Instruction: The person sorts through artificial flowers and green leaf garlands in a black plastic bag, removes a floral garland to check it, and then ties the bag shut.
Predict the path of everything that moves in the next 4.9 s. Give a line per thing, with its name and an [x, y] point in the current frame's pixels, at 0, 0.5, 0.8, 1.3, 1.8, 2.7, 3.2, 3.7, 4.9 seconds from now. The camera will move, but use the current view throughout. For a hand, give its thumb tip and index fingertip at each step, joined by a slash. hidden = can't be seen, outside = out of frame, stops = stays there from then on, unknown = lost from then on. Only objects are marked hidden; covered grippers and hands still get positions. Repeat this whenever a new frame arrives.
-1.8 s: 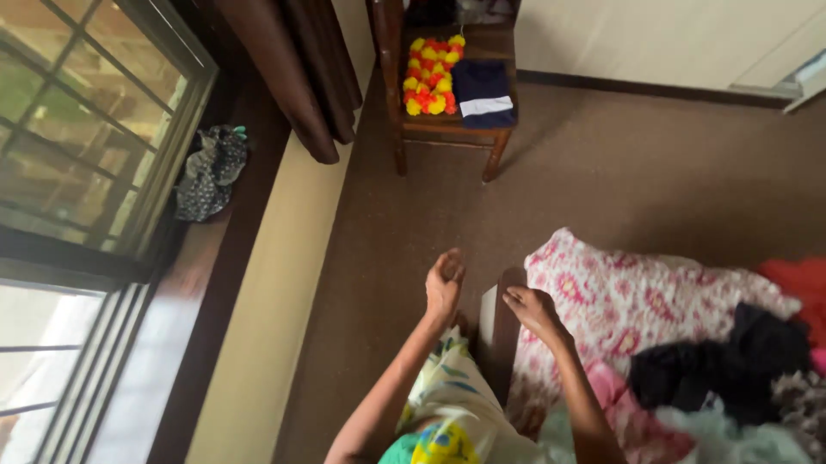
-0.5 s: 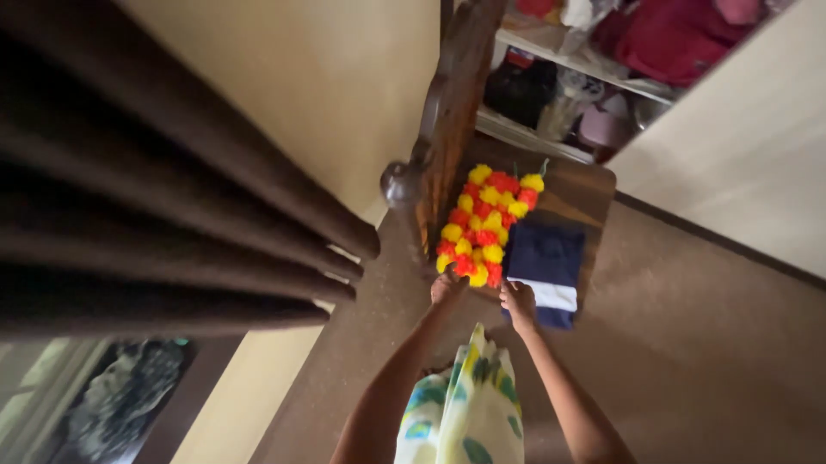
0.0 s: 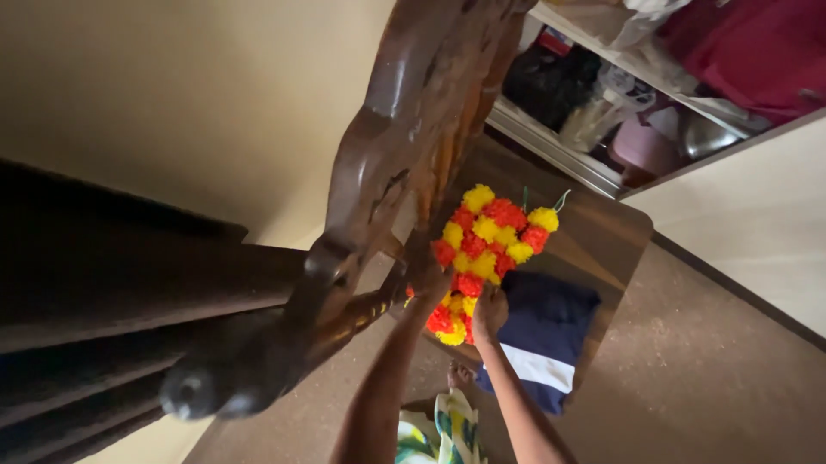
orange and yellow marigold garland: [481, 258] [476, 300] [410, 388] outside outside outside outside outside hidden
left hand: [457, 264]/[431, 238] [478, 290]/[468, 283] [434, 359]/[430, 340] [224, 450]/[210, 427] outside outside outside outside outside
right hand: [488, 281]/[490, 286] [485, 298]/[483, 296] [427, 371]/[434, 365] outside outside outside outside outside outside

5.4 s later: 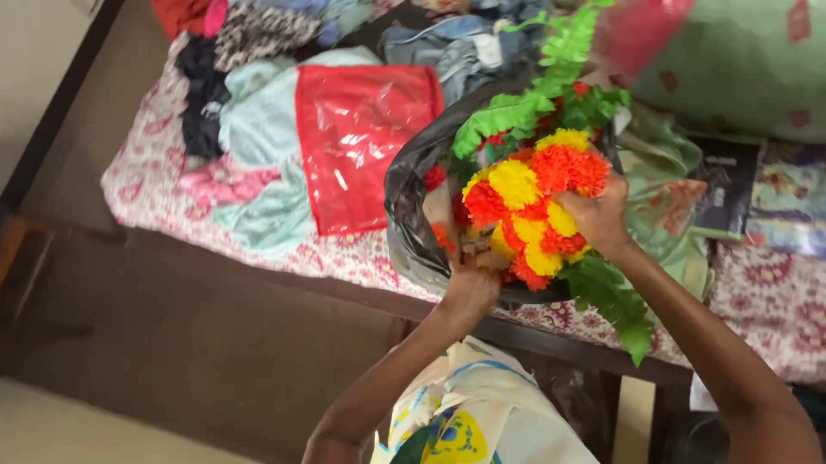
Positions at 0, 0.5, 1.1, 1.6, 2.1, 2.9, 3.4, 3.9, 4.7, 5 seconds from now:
orange and yellow marigold garland: [534, 206] [491, 236] [486, 219] [505, 215] [505, 215] hidden hidden hidden hidden hidden
black plastic bag of artificial flowers and leaves: [493, 200] [507, 189] [508, 195] [500, 206] [507, 200] [508, 190] [503, 197] [512, 182] [523, 171] [502, 183]
left hand: [485, 286]/[491, 270] [496, 291]/[498, 287] [501, 278]/[505, 271] [498, 253]/[507, 238] [473, 241]/[483, 219] [451, 161]/[441, 157] [411, 158]/[379, 140] [385, 126]/[377, 124] [387, 100]/[388, 97] [396, 88]/[398, 84]
right hand: [559, 186]/[558, 167] [493, 233]/[504, 215] [474, 243]/[474, 237] [601, 194]/[591, 180] [649, 186]/[638, 178] [610, 99]/[609, 94] [614, 125]/[617, 113] [653, 72]/[650, 77] outside [563, 79]/[575, 48]

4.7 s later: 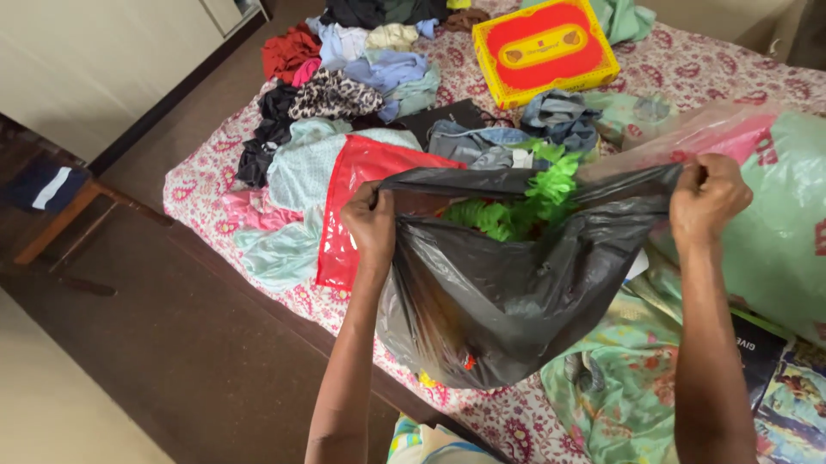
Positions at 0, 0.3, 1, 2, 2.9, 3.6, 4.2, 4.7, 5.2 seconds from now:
black plastic bag of artificial flowers and leaves: [510, 277] [491, 282] [494, 283] [506, 275] [495, 276] [500, 282] [502, 283] [491, 283] [482, 285]
left hand: [384, 189]/[387, 186] [393, 182]/[397, 179] [390, 182]/[393, 187] [452, 189]/[451, 198] [464, 188]/[467, 186] [445, 221]/[455, 200] [505, 286]/[447, 217] [455, 238]/[447, 223] [495, 259]/[483, 246]
right hand: [687, 171]/[685, 165] [566, 206]/[582, 182] [618, 132]/[613, 120] [495, 271]/[476, 238] [498, 231]/[497, 210] [497, 210]/[509, 209] [483, 227]/[493, 223] [537, 218]/[538, 203] [522, 233]/[515, 224]

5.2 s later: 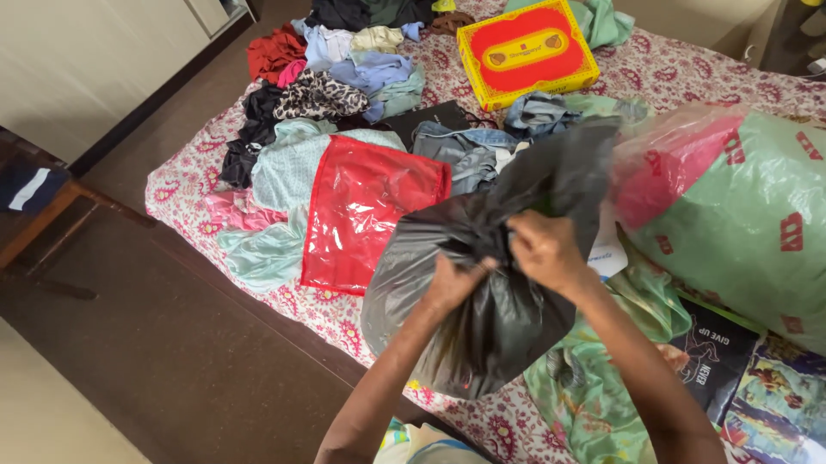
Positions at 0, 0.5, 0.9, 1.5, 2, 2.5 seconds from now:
black plastic bag of artificial flowers and leaves: [475, 286] [473, 291] [461, 298] [459, 291] stops
left hand: [489, 261]/[477, 248] [485, 260]/[482, 251] [509, 272]/[495, 234] [479, 242]/[469, 219] [507, 237]/[480, 187] [513, 302]/[477, 212]
right hand: [516, 235]/[510, 226] [532, 229]/[522, 196] [496, 263]/[489, 249] [493, 251]/[493, 234] [475, 272]/[491, 253] [514, 242]/[520, 229]

